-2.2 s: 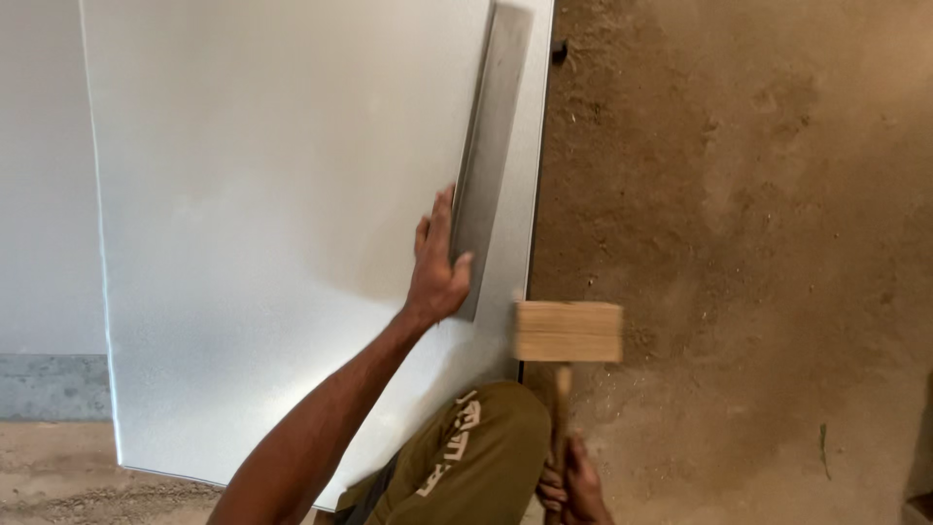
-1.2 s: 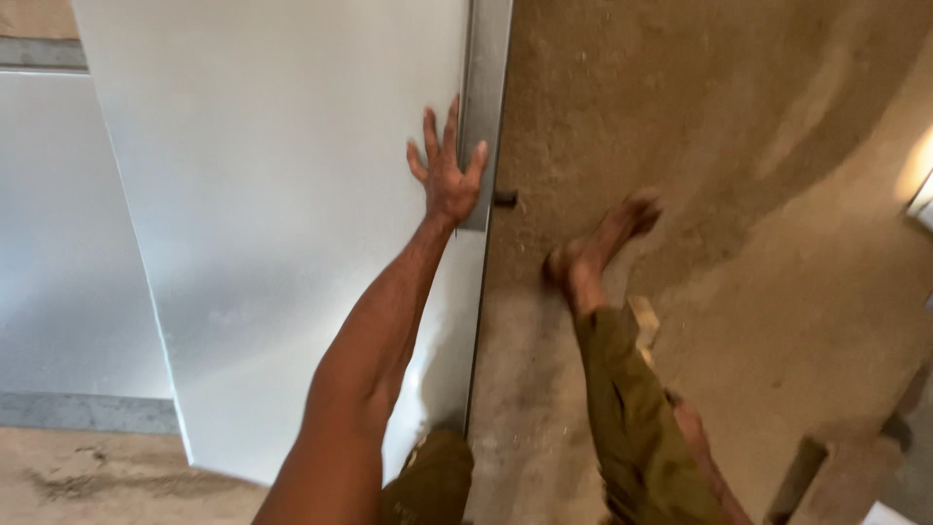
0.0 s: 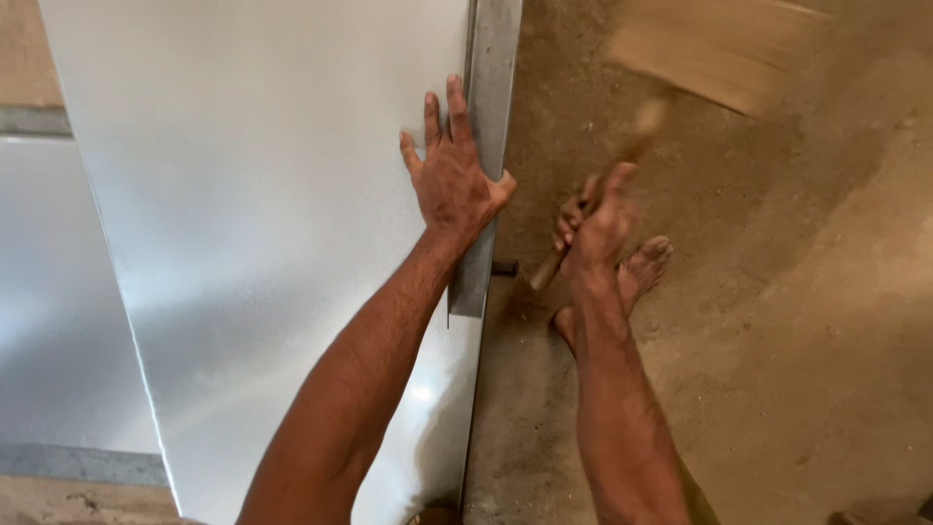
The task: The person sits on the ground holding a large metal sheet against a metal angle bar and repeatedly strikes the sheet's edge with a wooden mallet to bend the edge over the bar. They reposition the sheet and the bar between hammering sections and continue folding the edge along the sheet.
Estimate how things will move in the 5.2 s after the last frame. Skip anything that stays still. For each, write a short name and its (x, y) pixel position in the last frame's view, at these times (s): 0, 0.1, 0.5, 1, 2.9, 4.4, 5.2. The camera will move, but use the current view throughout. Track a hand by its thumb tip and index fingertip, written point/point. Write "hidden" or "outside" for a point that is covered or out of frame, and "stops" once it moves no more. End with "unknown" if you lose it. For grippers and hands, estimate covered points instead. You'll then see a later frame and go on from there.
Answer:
wooden mallet: (697, 61) (689, 93) (601, 77) (676, 180) (710, 312) (642, 400) (597, 195)
metal angle bar: (490, 124) (490, 135) (489, 139) (487, 162) hidden (502, 198) (498, 147)
left hand: (505, 172)/(449, 80) (506, 173)/(450, 80) (512, 171)/(452, 83) (480, 133)/(464, 88) unknown
right hand: (604, 167)/(568, 201) (605, 178)/(569, 211) (592, 188)/(564, 226) (619, 279)/(578, 284) (585, 347)/(557, 369) (555, 402)/(533, 408) (545, 284)/(536, 311)

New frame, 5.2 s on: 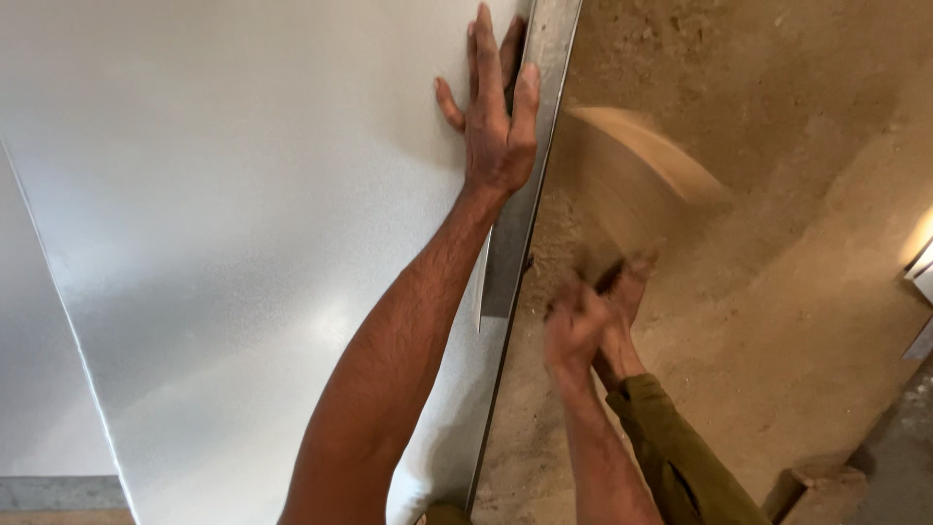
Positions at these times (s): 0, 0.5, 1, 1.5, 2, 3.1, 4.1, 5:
wooden mallet: (631, 187) (737, 151) (889, 174) (580, 117) (602, 107) outside outside outside
metal angle bar: (536, 131) (541, 115) (536, 130) (472, 154) outside outside outside outside
left hand: (530, 78)/(480, 19) (526, 77)/(476, 20) (525, 76)/(475, 16) (480, 114)/(429, 35) outside (569, 13)/outside (569, 9)/outside outside
right hand: (574, 279)/(559, 305) (644, 238)/(597, 264) (683, 211)/(630, 235) (563, 228)/(538, 264) (518, 213)/(532, 228) outside/(638, 34) (664, 20)/(624, 79) (640, 118)/(602, 163)

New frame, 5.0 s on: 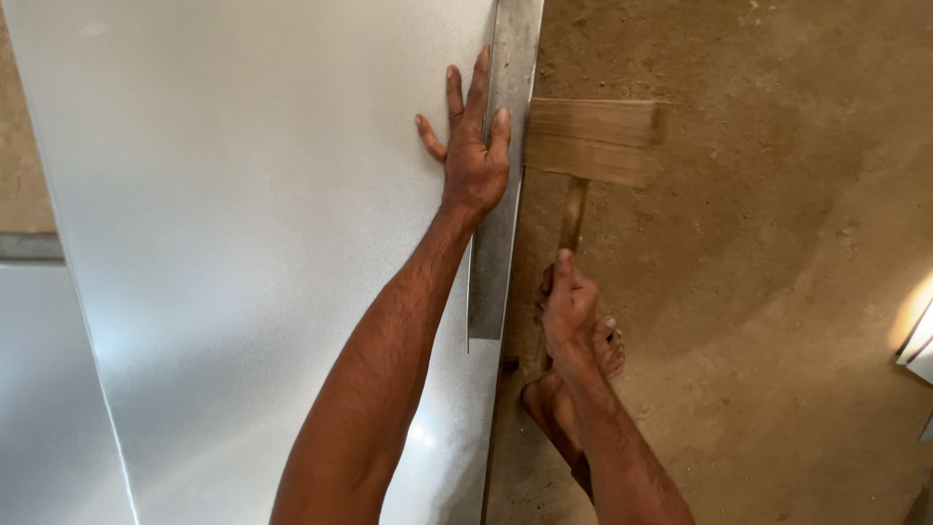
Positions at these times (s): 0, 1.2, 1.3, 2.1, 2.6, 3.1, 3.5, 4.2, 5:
wooden mallet: (589, 152) (751, 185) (636, 166) (602, 45) (850, 50) (507, 408) (751, 305) (668, 414) outside
metal angle bar: (510, 153) (510, 158) (511, 156) (506, 140) (514, 168) (478, 209) (448, 406) (438, 446) outside
left hand: (506, 116)/(486, 60) (509, 111)/(492, 62) (508, 114)/(491, 63) (545, 155)/(485, 63) (532, 130)/(486, 56) (507, 105)/(494, 36) (428, 328)/(405, 290) (414, 356)/(395, 314) outside/(305, 521)
right hand: (591, 255)/(566, 288) (600, 283)/(575, 306) (572, 268)/(566, 302) (591, 188)/(578, 232) (644, 158)/(611, 205) (532, 469)/(507, 472) (742, 421)/(761, 399) (719, 454)/(726, 457) outside

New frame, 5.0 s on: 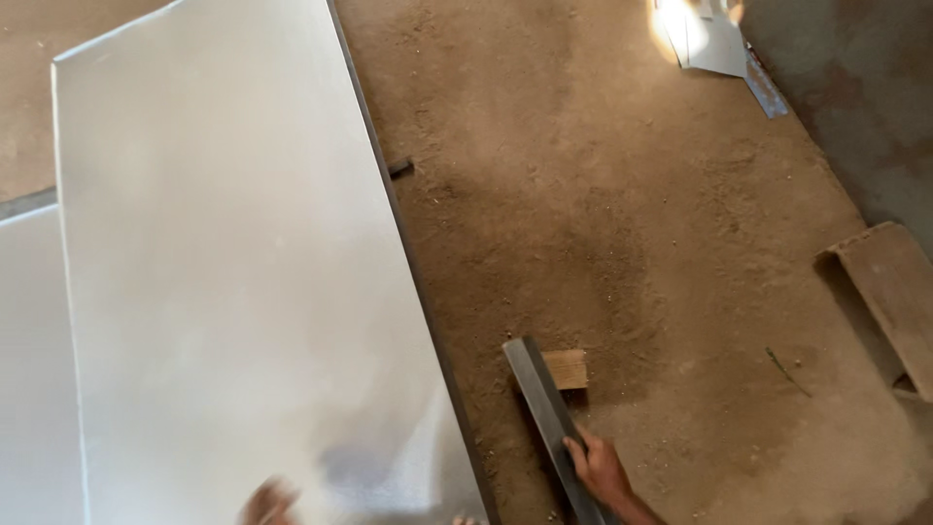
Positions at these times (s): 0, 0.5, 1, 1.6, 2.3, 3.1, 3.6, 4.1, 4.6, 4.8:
wooden mallet: (563, 370) (563, 370) (563, 370) (563, 370) (563, 370) (563, 370) (562, 376) (567, 465) (650, 469) (606, 467)
metal angle bar: (554, 430) (562, 434) (562, 434) (562, 434) (562, 434) (571, 421) (396, 334) (443, 394) (452, 405) (447, 395)
large metal sheet: (241, 292) (272, 296) (253, 251) (237, 360) (151, 403) (206, 377) stops
left hand: (303, 466)/(281, 461) outside outside (292, 490)/(299, 500) outside (395, 375)/(395, 362) (385, 322)/(358, 282) (487, 405)/(443, 347) (465, 404)/(466, 355) (467, 403)/(465, 357)
right hand: (564, 435)/(570, 419) (447, 381)/(464, 373) (335, 436)/(342, 455) (477, 320)/(488, 295) (442, 347)/(451, 307) (588, 464)/(595, 454) (561, 441)/(588, 426) outside outside outside

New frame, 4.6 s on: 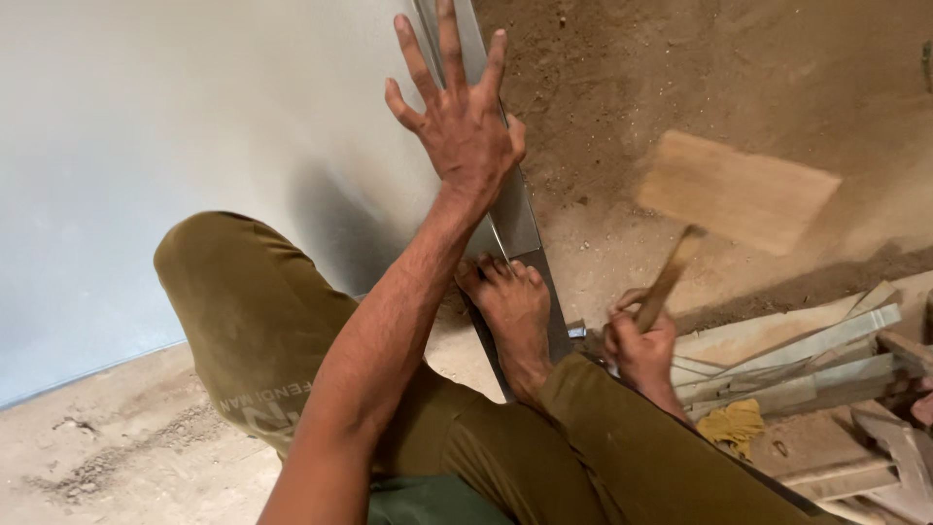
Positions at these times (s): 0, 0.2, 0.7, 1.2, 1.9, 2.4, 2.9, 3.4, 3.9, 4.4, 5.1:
wooden mallet: (729, 198) (665, 198) (591, 243) (639, 152) outside outside outside outside outside (735, 27) (588, 144)
metal angle bar: (485, 117) (479, 101) (481, 104) (466, 61) (460, 74) (457, 71) (460, 61) (455, 60) (459, 55) stops
left hand: (497, 121)/(503, 39) (499, 119)/(502, 41) (499, 119)/(498, 41) (523, 74)/outside (475, 30)/outside (477, 31)/outside (497, 96)/outside (498, 95)/outside (443, 52)/outside (441, 40)/outside (502, 68)/outside
right hand: (606, 315)/(611, 306) (605, 316)/(609, 310) (614, 327)/(611, 328) (620, 251)/(628, 250) (578, 13)/(556, 66) (569, 19)/(558, 73) (585, 66)/(571, 116) (585, 108)/(570, 149) (606, 143)/(589, 181) (613, 180)/(601, 217) (614, 262)/(602, 289)

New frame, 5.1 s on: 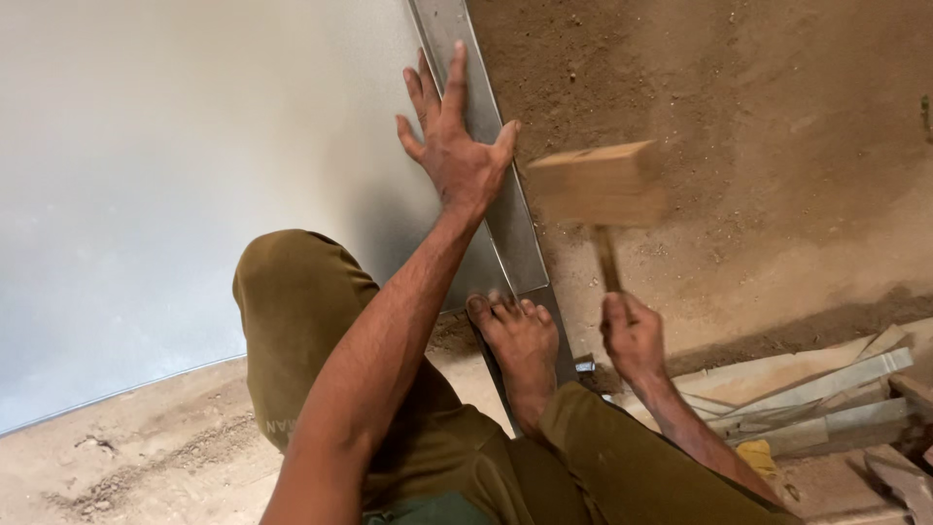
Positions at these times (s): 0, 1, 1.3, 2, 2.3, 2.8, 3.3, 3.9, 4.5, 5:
wooden mallet: (598, 193) (594, 222) (593, 156) (634, 68) (679, 21) outside outside (552, 20) (570, 58) outside
metal angle bar: (484, 124) (503, 135) (499, 127) (493, 111) (486, 112) (491, 115) outside outside outside outside
left hand: (519, 125)/(455, 51) (477, 88)/(435, 47) (476, 91)/(439, 51) (473, 98)/(439, 56) (499, 109)/(437, 56) (530, 123)/(434, 56) (406, 67)/outside outside outside outside
right hand: (622, 302)/(610, 328) (586, 313)/(581, 316) (605, 279)/(600, 298) (588, 185)/(595, 181) (605, 135)/(588, 177) (638, 65)/(614, 119) (531, 141)/(559, 166) (524, 167)/(544, 182) (571, 189)/(568, 229) (631, 36)/(589, 78)

